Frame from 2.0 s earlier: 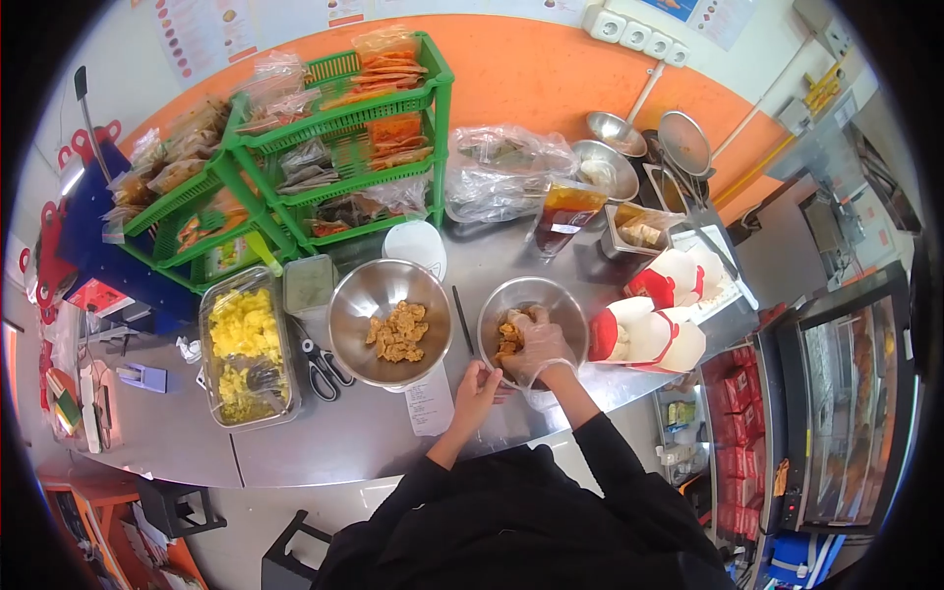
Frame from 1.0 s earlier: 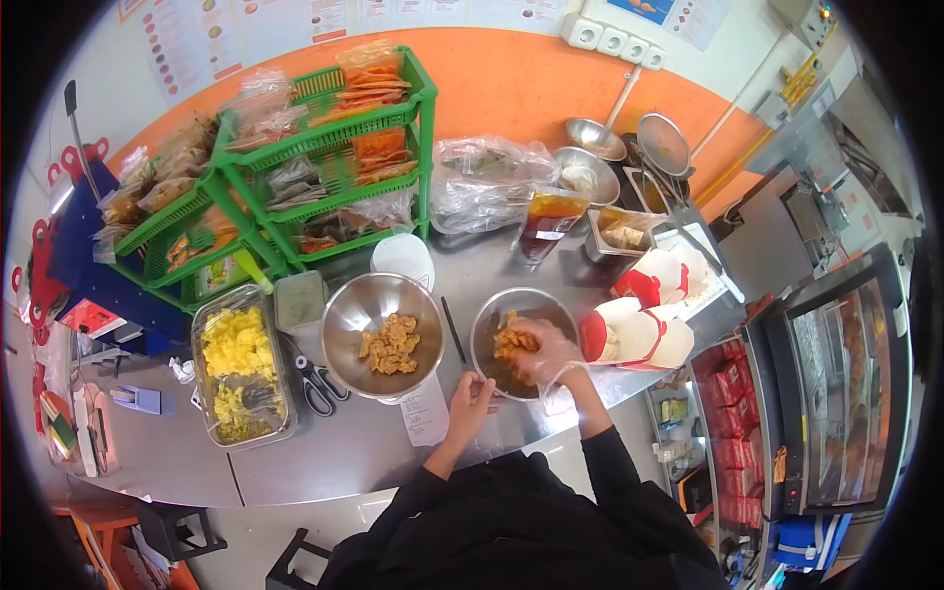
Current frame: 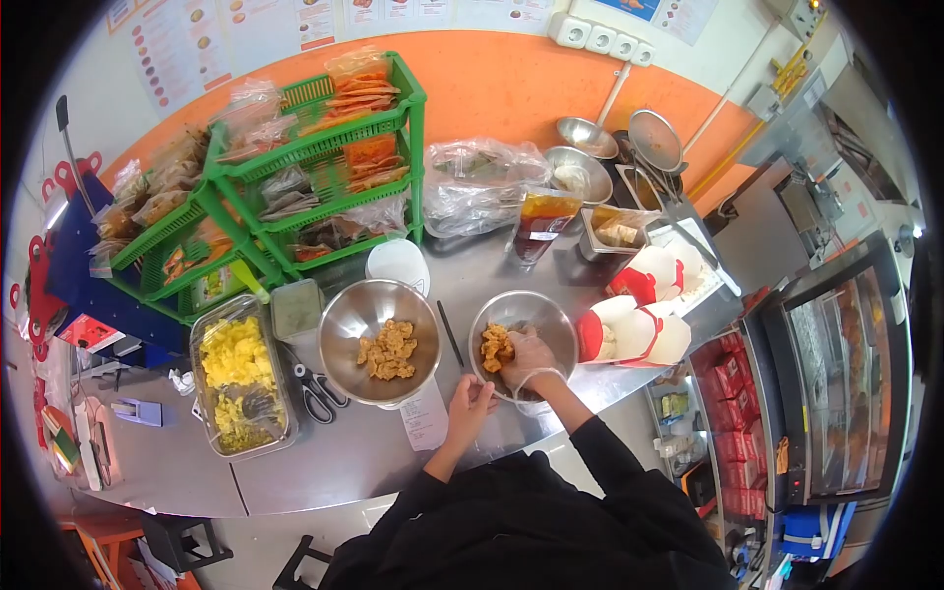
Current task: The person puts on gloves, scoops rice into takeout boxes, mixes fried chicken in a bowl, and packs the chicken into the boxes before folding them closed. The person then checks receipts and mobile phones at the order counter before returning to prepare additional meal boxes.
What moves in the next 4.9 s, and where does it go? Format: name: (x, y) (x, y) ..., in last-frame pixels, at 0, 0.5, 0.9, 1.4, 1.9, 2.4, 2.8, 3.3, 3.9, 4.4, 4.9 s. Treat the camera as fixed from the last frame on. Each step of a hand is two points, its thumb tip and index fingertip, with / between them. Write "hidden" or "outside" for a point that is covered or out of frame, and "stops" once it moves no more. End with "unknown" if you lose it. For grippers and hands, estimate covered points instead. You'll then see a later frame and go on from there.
sauce-coated fried chicken pieces: (497, 348) (515, 338) (641, 301) (608, 317) (561, 336) (515, 355) (501, 372) (531, 348) (641, 313) (614, 333) (609, 337)
left hand: (490, 384)/(481, 384) (488, 428)/(471, 437) (524, 442)/(512, 451) (534, 437)/(523, 441) (491, 417)/(477, 430) (484, 379)/(475, 373) (490, 376)/(480, 371) (483, 382)/(473, 375) stops
right hand: (499, 363)/(508, 337) (516, 347)/(524, 323) (626, 316)/(624, 297) (601, 333)/(613, 320) (613, 314)/(608, 291) (521, 356)/(515, 337) (502, 381)/(499, 365) (531, 341)/(518, 335) (645, 314)/(640, 308) (625, 318)/(625, 312) (619, 321)/(610, 314)

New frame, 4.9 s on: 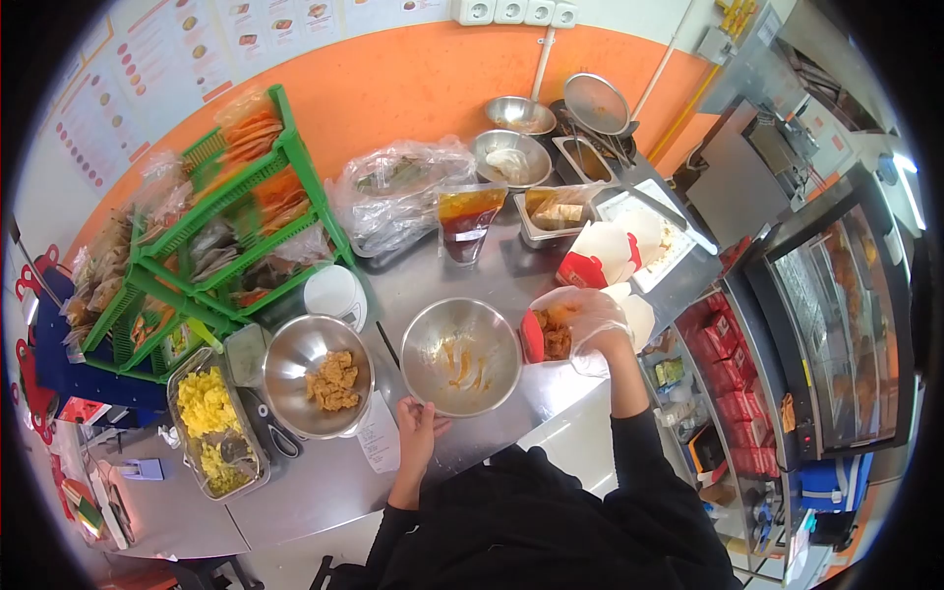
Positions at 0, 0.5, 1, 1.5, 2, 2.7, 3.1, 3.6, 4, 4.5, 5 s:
steel mixing bowl with sauce smears: (460, 357) (442, 325) (442, 325) (440, 324) (440, 324) (440, 324) (448, 328) (452, 329) (463, 389) (664, 459) (712, 362)
left hand: (428, 401)/(422, 399) (424, 375)/(414, 373) (429, 378)/(419, 375) (435, 387)/(418, 380) (470, 398)/(420, 380) (450, 368)/(395, 373) (396, 373)/(401, 364) (422, 370)/(396, 361) (429, 427)/(415, 413) (623, 475)/(611, 451) (580, 471)/(566, 458)
right hand: (565, 314)/(555, 308) (575, 327)/(569, 323) (572, 334)/(563, 330) (583, 340)/(580, 323) (429, 364)/(435, 343) (428, 358)/(427, 351) (425, 389)/(427, 377) (476, 386)/(484, 402) (489, 419)/(480, 420) (648, 494)/(640, 490) (707, 384)/(700, 386)

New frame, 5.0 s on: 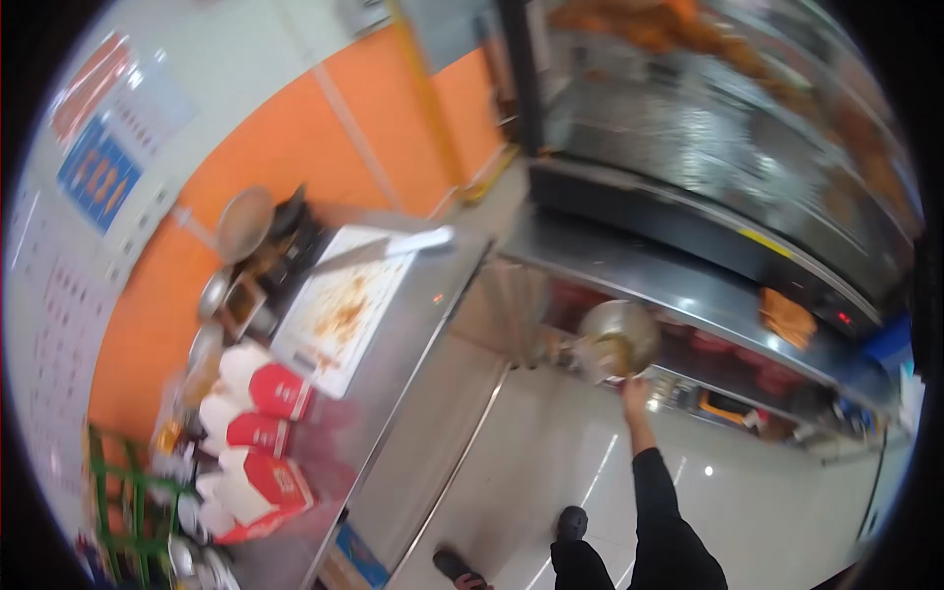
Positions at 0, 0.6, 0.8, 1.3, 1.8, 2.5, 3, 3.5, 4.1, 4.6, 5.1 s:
steel mixing bowl with sauce smears: (618, 338) (630, 323) stops
black pen: (221, 542) (221, 542) (221, 542) (213, 537) (233, 577) outside outside (234, 589) stops
left hand: (483, 578)/(460, 570) outside outside outside outside outside stops
right hand: (630, 372)/(624, 378) (604, 400)/(601, 406) (421, 586)/outside (207, 551)/(214, 540) (214, 572)/(219, 573) outside outside (224, 586)/outside stops

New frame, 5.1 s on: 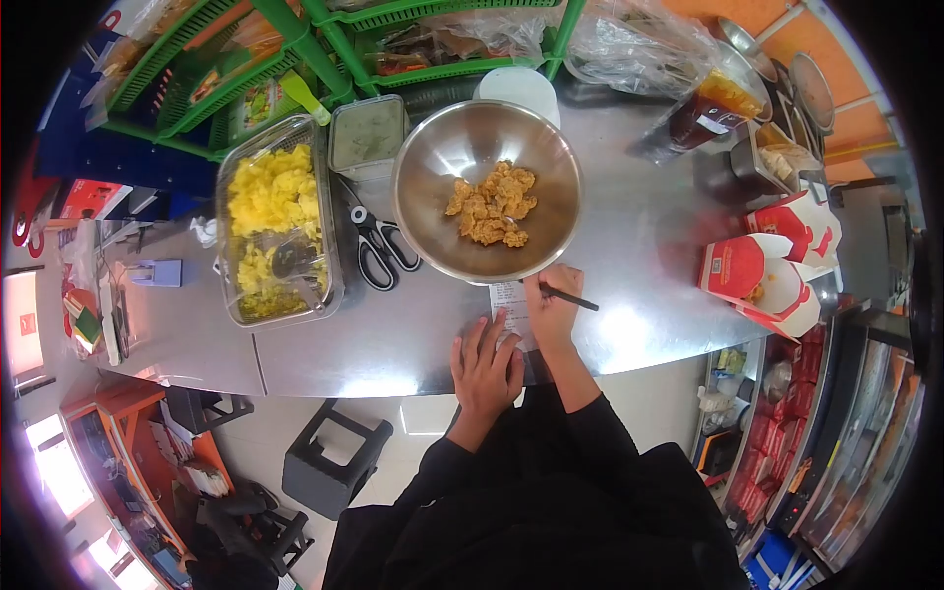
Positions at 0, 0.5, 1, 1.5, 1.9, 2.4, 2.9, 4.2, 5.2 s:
sauce-coated fried chicken pieces: (759, 292) (759, 292) (759, 292) (759, 292) (760, 282) (700, 310) (703, 295) hidden hidden
black pen: (559, 294) (569, 292) (577, 244) (565, 217) (555, 195) stops
red and white takeout box: (740, 271) (740, 271) (740, 271) (740, 271) (739, 274) (667, 306) (665, 311) (664, 328) (653, 336)
left hand: (514, 350)/(514, 340) (513, 350)/(514, 338) (513, 353)/(510, 322) (630, 383)/(621, 351) (759, 317)/(760, 222) (678, 355)/(705, 299) (693, 324)/(695, 309) (694, 359)/(697, 333) (680, 355)/(676, 318)
right hand: (528, 269)/(537, 288) (535, 267)/(545, 293) (563, 234)/(579, 252) (820, 338)/(821, 335) (803, 318)/(787, 323) (714, 363)/(738, 301) (705, 360)/(720, 321) (710, 350)/(712, 321) (704, 359)/(716, 330)

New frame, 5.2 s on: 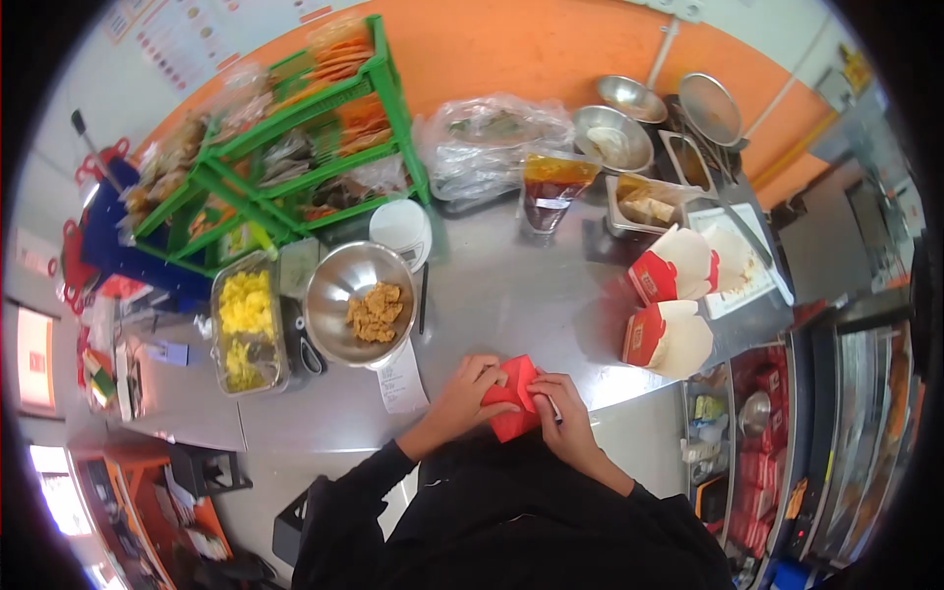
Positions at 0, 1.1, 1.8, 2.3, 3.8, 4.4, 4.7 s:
left hand: (512, 410)/(502, 380) (510, 404)/(507, 395) (515, 397)/(514, 389) (526, 393)/(524, 387) (511, 376)/(511, 372) (516, 390)/(513, 368) (516, 408)/(503, 381)
right hand: (526, 410)/(533, 385) (534, 401)/(530, 389) (529, 398)/(531, 388) (538, 396)/(542, 385) (537, 399)/(539, 387) (539, 407)/(547, 367) (552, 370)/(565, 331)

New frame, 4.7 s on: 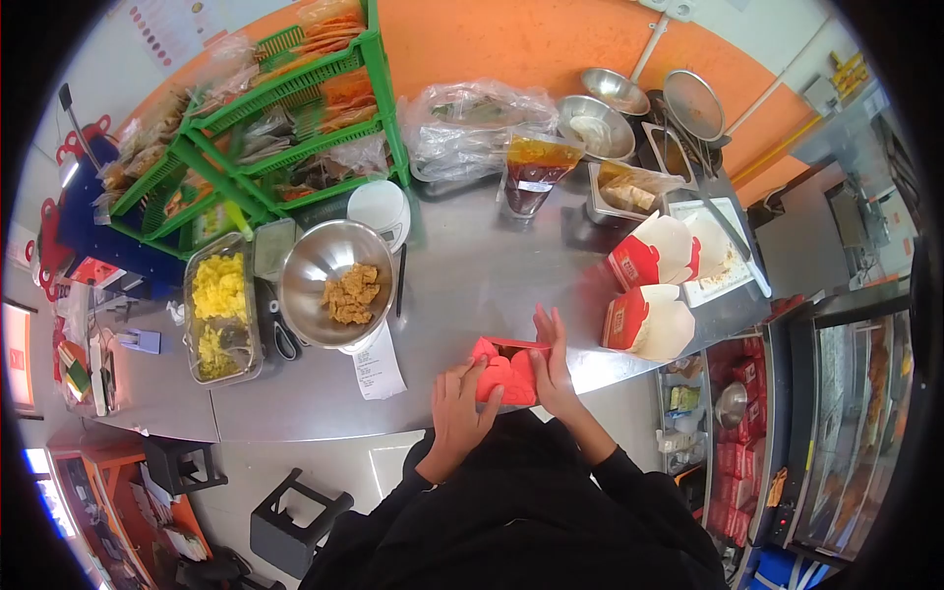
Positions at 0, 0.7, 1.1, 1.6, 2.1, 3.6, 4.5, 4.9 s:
left hand: (498, 390)/(484, 362) (501, 380)/(495, 372) (498, 378)/(497, 373) (498, 377)/(498, 369) (498, 373)/(497, 367) (497, 373)/(499, 359) (533, 401)/(505, 363) (527, 403)/(500, 365)
right hand: (535, 352)/(547, 312) (528, 383)/(517, 358) (524, 383)/(513, 358) (520, 379)/(516, 365) (517, 376)/(520, 366) (507, 374)/(513, 367) (516, 372)/(517, 365) (515, 370)/(516, 365)

